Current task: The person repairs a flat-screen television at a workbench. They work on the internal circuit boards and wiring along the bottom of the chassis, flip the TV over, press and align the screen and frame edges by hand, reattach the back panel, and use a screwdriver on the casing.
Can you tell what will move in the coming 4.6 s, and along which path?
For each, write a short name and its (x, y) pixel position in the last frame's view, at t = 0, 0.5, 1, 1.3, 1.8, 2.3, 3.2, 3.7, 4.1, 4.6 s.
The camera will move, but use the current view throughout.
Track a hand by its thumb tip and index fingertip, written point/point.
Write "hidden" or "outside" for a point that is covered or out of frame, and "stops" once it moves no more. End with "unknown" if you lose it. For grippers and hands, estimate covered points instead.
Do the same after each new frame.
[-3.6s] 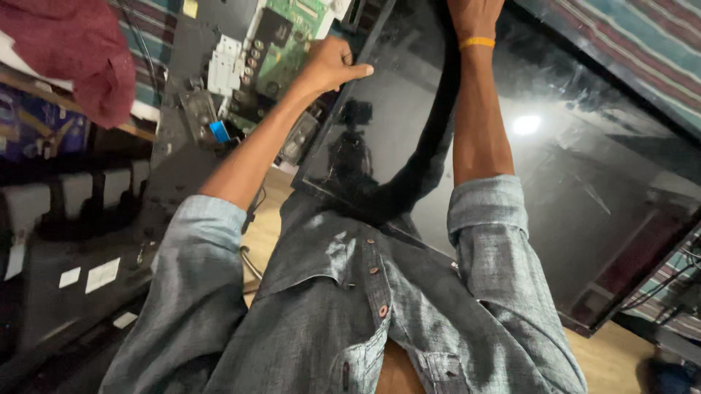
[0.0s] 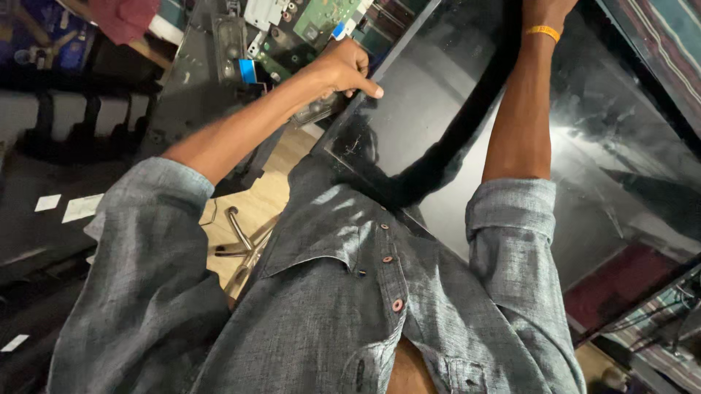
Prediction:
black Sony TV bezel frame: (444, 243) (457, 259) (363, 63) (324, 83) (324, 83) (324, 83) (339, 92) (331, 95) stops
yellow-handled metal pry tool: hidden hidden hidden hidden hidden hidden (401, 58) (407, 81) (400, 88) hidden
flat-screen TV display panel: (537, 148) (536, 156) (461, 125) stops
small black TV speaker: (319, 109) (319, 109) (319, 109) (347, 102) (344, 74) hidden hidden hidden hidden hidden
left hand: (387, 94)/(360, 81) (386, 97)/(361, 83) (375, 110)/(363, 94) (333, 127)/(328, 100) (328, 96)/(313, 65) unknown

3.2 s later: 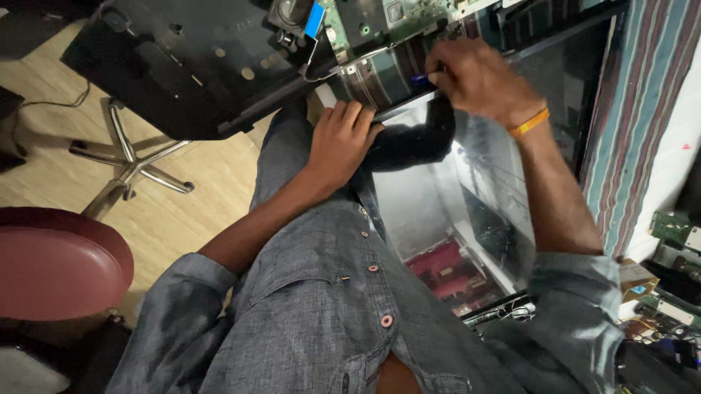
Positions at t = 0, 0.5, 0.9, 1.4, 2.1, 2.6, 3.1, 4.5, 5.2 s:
black Sony TV bezel frame: (403, 105) (393, 103) (390, 101) (391, 100) (393, 103) (392, 104) (391, 111) (364, 209) (382, 243)
yellow-handled metal pry tool: (436, 72) (416, 86) (407, 89) hidden hidden hidden hidden (449, 193) (430, 223)
left hand: (380, 129)/(373, 114) (378, 128)/(372, 109) (378, 124)/(371, 108) (378, 125)/(371, 108) (377, 124)/(370, 109) (376, 122)/(369, 105) (378, 121)/(368, 105) (355, 45)/(344, 29) (331, 134)/(299, 87)
right hand: (433, 76)/(435, 68) (426, 83)/(421, 79) (417, 88)/(408, 87) (424, 83)/(405, 88) (409, 90)/(389, 92) (409, 91)/(388, 94) (387, 98)/(372, 101) (434, 177)/(445, 179) (387, 273)/(386, 268)

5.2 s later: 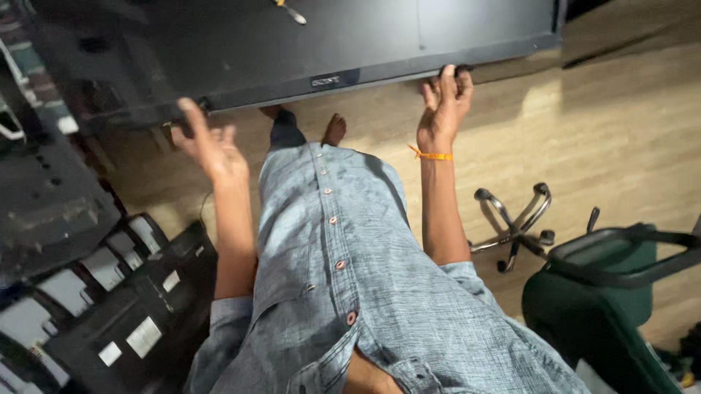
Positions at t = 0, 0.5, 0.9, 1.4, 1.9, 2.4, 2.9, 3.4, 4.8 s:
black Sony TV bezel frame: (326, 81) (315, 74) (328, 65) (331, 71) (328, 81) (316, 75) (310, 79) (328, 81) (329, 85)
left hand: (181, 108)/(161, 122) (199, 95)/(170, 117) (114, 105)/(111, 123) (301, 97)/(305, 66) (300, 95)/(301, 71) (236, 102)/(217, 73) (179, 113)/(150, 100) (146, 93)/(111, 84) (130, 94)/(116, 109)
right hand: (451, 74)/(461, 71) (479, 50)/(473, 58) (494, 40)/(486, 50) (496, 48)/(479, 66) (433, 83)/(473, 62) (325, 91)/(315, 65) (326, 95)/(320, 63) (213, 110)/(185, 89) (212, 119)/(184, 96)

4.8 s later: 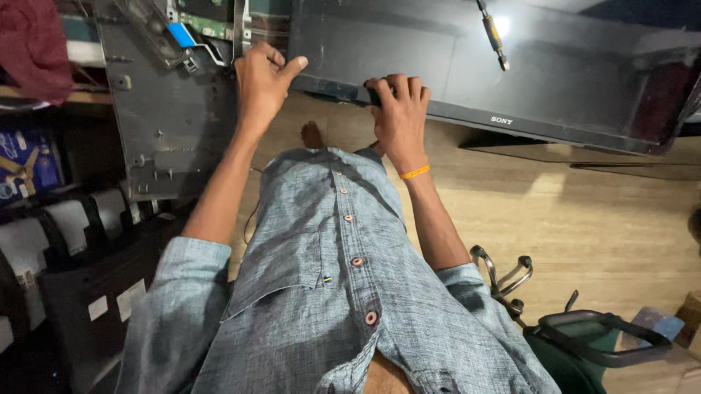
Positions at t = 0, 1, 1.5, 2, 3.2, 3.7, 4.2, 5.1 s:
black Sony TV bezel frame: (501, 120) (500, 116) (325, 48) (329, 42) (335, 44) (334, 38) (341, 43) (315, 37)
yellow-handled metal pry tool: (492, 31) outside (301, 36) (306, 38) (304, 49) (305, 43) (305, 51) (548, 51)
left hand: (302, 61)/(280, 67) (313, 60)/(294, 66) (329, 70)/(319, 76) (337, 65)/(318, 71) (342, 45)/(326, 58) (345, 41)/(329, 56) (350, 38)/(332, 61) (324, 54)/(308, 53)
right hand: (372, 109)/(371, 83) outside (317, 35)/(312, 36) (319, 35)/(316, 41) (321, 25)/(315, 43) (321, 23)/(324, 30) (323, 35)/(320, 47) (304, 13)/(295, 6)

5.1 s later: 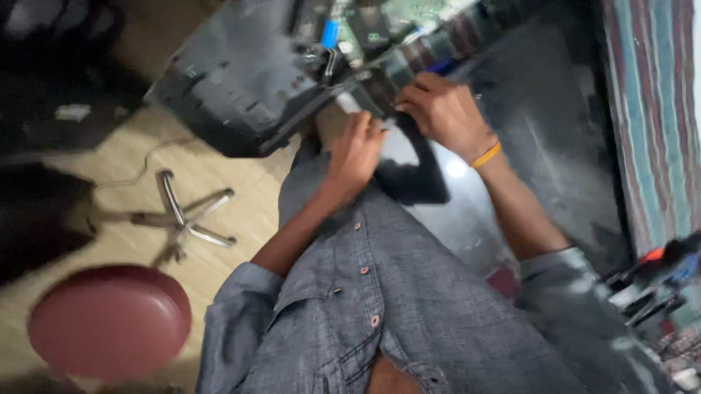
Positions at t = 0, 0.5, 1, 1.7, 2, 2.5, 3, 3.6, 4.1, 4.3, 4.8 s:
black Sony TV bezel frame: (392, 118) (405, 252) (373, 209) (364, 233) (351, 246) (358, 248) (357, 263) (388, 173) outside outside outside
yellow-handled metal pry tool: (491, 248) (534, 299) hidden hidden hidden hidden hidden hidden hidden outside (491, 27)
left hand: (387, 134)/(377, 122) (340, 109)/(329, 99) (338, 31)/(327, 21) (287, 64)/(281, 49) (278, 68)/(269, 70) (285, 61)/(276, 66) (268, 107)/(256, 115) (111, 99)/(70, 63) (162, 55)/(158, 41) (183, 14)/(197, 33) (174, 18)/(155, 5)
right hand: (406, 109)/(406, 100) (525, 284)/(539, 290) (490, 299)/(489, 303) (475, 334)/(473, 333) (472, 332)/(457, 335) (479, 348)/(466, 350) (508, 345)/(497, 345) (573, 275)/(564, 277) outside outside outside

